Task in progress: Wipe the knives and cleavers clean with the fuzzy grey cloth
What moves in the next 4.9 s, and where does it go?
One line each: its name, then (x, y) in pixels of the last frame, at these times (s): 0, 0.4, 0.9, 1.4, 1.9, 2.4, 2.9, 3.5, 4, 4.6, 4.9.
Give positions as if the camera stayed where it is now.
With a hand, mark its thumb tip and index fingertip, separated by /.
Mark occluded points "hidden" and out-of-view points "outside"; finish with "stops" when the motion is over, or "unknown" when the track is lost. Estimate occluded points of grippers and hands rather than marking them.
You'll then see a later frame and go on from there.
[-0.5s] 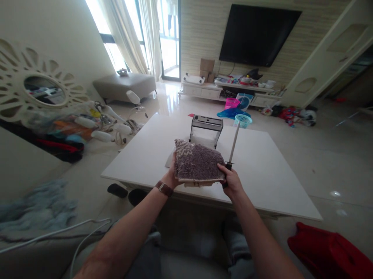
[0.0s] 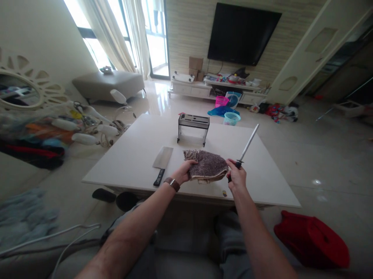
fuzzy grey cloth: (206, 166) (214, 167) (209, 174) stops
black-handled honing steel: (244, 152) (252, 148) (242, 138) (213, 122) (206, 117) (199, 94) (192, 117) (193, 121) stops
black-handled steel cleaver: (161, 163) (161, 163) (161, 163) (161, 163) (161, 163) (161, 163) (161, 163) (161, 163) (161, 163) (172, 140) (167, 143)
right hand: (225, 159)/(228, 160) (233, 157)/(234, 159) (231, 161)/(237, 157) (223, 132)/(222, 128) (221, 122)/(218, 121) (205, 89)/(210, 83) (192, 109)/(197, 104) (165, 161)/(159, 162) (159, 176)/(157, 179) (158, 139)/(164, 136) (155, 144)/(157, 137)

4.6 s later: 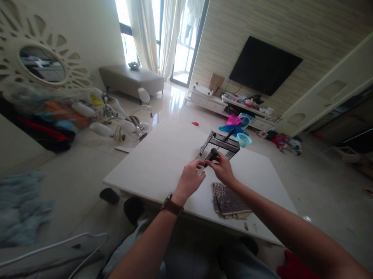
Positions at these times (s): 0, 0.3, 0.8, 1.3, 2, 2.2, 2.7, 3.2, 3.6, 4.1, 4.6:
black-handled steel cleaver: (209, 160) (207, 163) (203, 170) (202, 159) (248, 133) (247, 132) (246, 133) (235, 144) (233, 146) (230, 150) (230, 150)
left hand: (202, 171)/(205, 166) (207, 171)/(209, 161) (210, 173)/(207, 168) (207, 160)/(196, 155) (259, 130)/(259, 125) (258, 130)/(259, 124) (257, 130)/(260, 125) (243, 141)/(244, 136) (241, 143)/(240, 136) (232, 177)/(233, 185) (242, 194)/(246, 196)
right hand: (205, 160)/(209, 157) (207, 167)/(208, 159) (219, 189)/(220, 183) (200, 217)/(196, 209) (205, 222)/(199, 215) (205, 221)/(200, 214) (205, 219)/(200, 213) (204, 221)/(199, 216) (204, 218)/(199, 214) (218, 193)/(220, 193) (237, 188)/(229, 196)

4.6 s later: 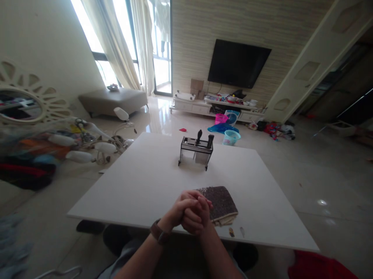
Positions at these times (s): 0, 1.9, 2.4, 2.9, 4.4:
right hand: (199, 197)/(192, 208) (201, 192)/(190, 197) (200, 192)/(189, 197) (206, 190)/(194, 194) (205, 189)/(196, 195)

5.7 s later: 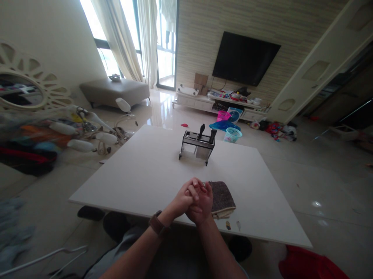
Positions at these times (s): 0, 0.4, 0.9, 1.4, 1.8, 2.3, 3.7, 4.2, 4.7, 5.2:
fuzzy grey cloth: (219, 199) (219, 199) (219, 199) (210, 199) (213, 195) (223, 197) (223, 197) (210, 194) (204, 191) (216, 177)
black-handled honing steel: (199, 138) (199, 138) (199, 138) (199, 138) (199, 138) (199, 138) (206, 120) (189, 170) (195, 167) (198, 169)
left hand: (197, 203)/(200, 188) (196, 202)/(200, 188) (200, 203)/(201, 187) (204, 229)/(205, 221) (198, 224)/(206, 210) (199, 166)/(198, 161) (207, 107)/(206, 98) (164, 153)/(163, 154) (158, 164)/(156, 166) (177, 171)/(173, 174)
right hand: (204, 181)/(197, 186) (204, 181)/(197, 186) (204, 181)/(196, 185) (237, 178)/(233, 179) (250, 182)/(245, 184) (248, 181)/(245, 184) (237, 184)/(235, 187) (224, 194)/(226, 191) (212, 191)/(213, 191) (223, 178)/(219, 174)

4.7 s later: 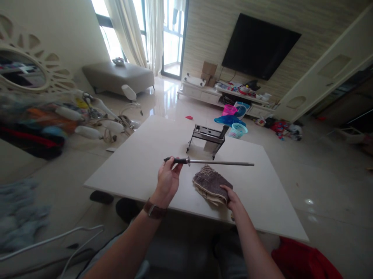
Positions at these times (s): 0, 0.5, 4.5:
fuzzy grey cloth: (212, 185) (229, 173) (221, 181)
black-handled honing steel: (209, 162) (211, 165) (195, 152)
left hand: (173, 157)/(172, 159) (191, 166)/(187, 168) (205, 167)/(204, 175)
right hand: (220, 186)/(221, 185) (236, 175)/(231, 170) (221, 186)/(212, 171)

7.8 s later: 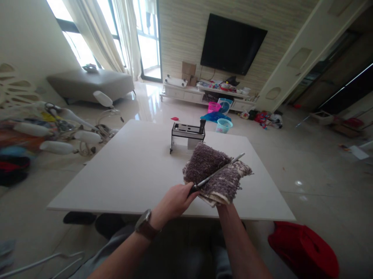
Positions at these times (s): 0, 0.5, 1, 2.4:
fuzzy grey cloth: hidden hidden (215, 172) (201, 177)
black-handled honing steel: (214, 174) (215, 169) (213, 171) (205, 174)
left hand: (198, 192)/(193, 196) (198, 189)/(193, 193) (197, 190)/(192, 194) (188, 193)/(191, 196)

